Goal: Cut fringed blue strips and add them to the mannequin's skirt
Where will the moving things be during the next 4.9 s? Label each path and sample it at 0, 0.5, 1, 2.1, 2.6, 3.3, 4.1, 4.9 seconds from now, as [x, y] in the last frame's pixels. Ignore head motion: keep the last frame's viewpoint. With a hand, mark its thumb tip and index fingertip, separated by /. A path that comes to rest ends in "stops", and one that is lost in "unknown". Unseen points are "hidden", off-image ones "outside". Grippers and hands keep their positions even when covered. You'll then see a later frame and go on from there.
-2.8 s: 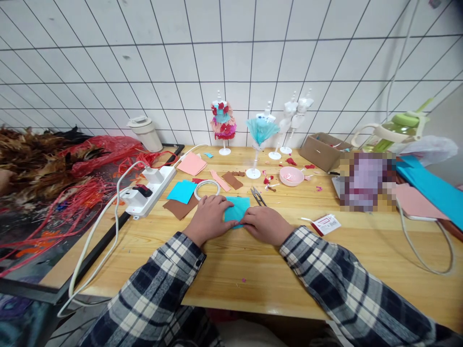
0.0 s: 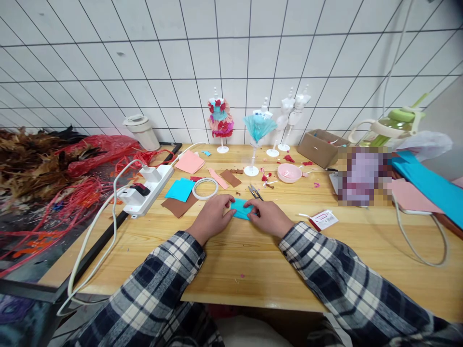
left hand: [235, 211]/[235, 204] [242, 224]/[244, 221] [241, 220]/[244, 222] [236, 213]/[242, 203] [242, 220]/[243, 218] [237, 217]/[240, 212] [234, 213]/[235, 213] [231, 206]/[232, 203]

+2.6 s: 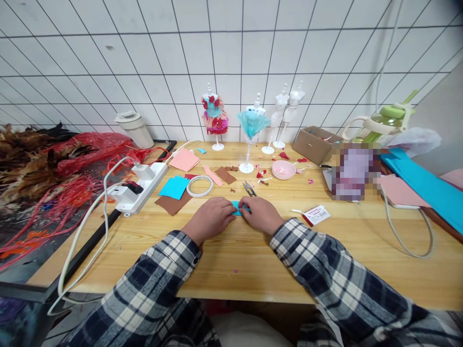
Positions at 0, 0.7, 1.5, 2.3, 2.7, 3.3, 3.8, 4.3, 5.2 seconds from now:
blue paper piece: [238, 207] [236, 207] [236, 212] [232, 207] [225, 196] [236, 206] [230, 189] [222, 199] [225, 196]
left hand: [235, 217]/[237, 216] [231, 214]/[234, 210] [228, 210]/[229, 210] [225, 203]/[226, 200] [235, 199]/[234, 200] [244, 215]/[243, 214] [238, 204]/[234, 206] [232, 198]/[234, 200] [235, 205]/[235, 206]
right hand: [241, 211]/[241, 209] [241, 212]/[241, 212] [243, 210]/[244, 208] [241, 207]/[240, 207] [237, 203]/[236, 199] [238, 202]/[235, 196] [244, 199]/[244, 201] [238, 206]/[238, 207] [239, 199]/[240, 201]

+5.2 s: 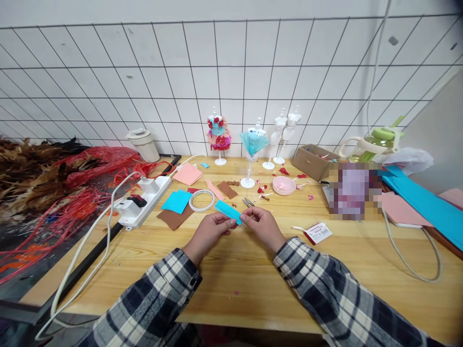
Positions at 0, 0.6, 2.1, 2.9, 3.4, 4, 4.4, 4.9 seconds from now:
blue paper piece: [228, 211] [223, 207] [227, 199] [229, 204] [230, 203] stops
small metal thread snips: [248, 203] [248, 209] [243, 218] [242, 216] [243, 217] [243, 219] stops
left hand: [237, 221]/[237, 221] [230, 215]/[230, 216] [236, 205]/[236, 205] [241, 209]/[241, 210] [241, 209]/[241, 209] [240, 210]/[239, 211] [243, 214]/[240, 214] [242, 214]/[239, 215]
right hand: [241, 214]/[242, 216] [252, 214]/[254, 214] [244, 214]/[241, 224] [242, 217]/[243, 226] [242, 217]/[243, 226] [245, 214]/[246, 229] stops

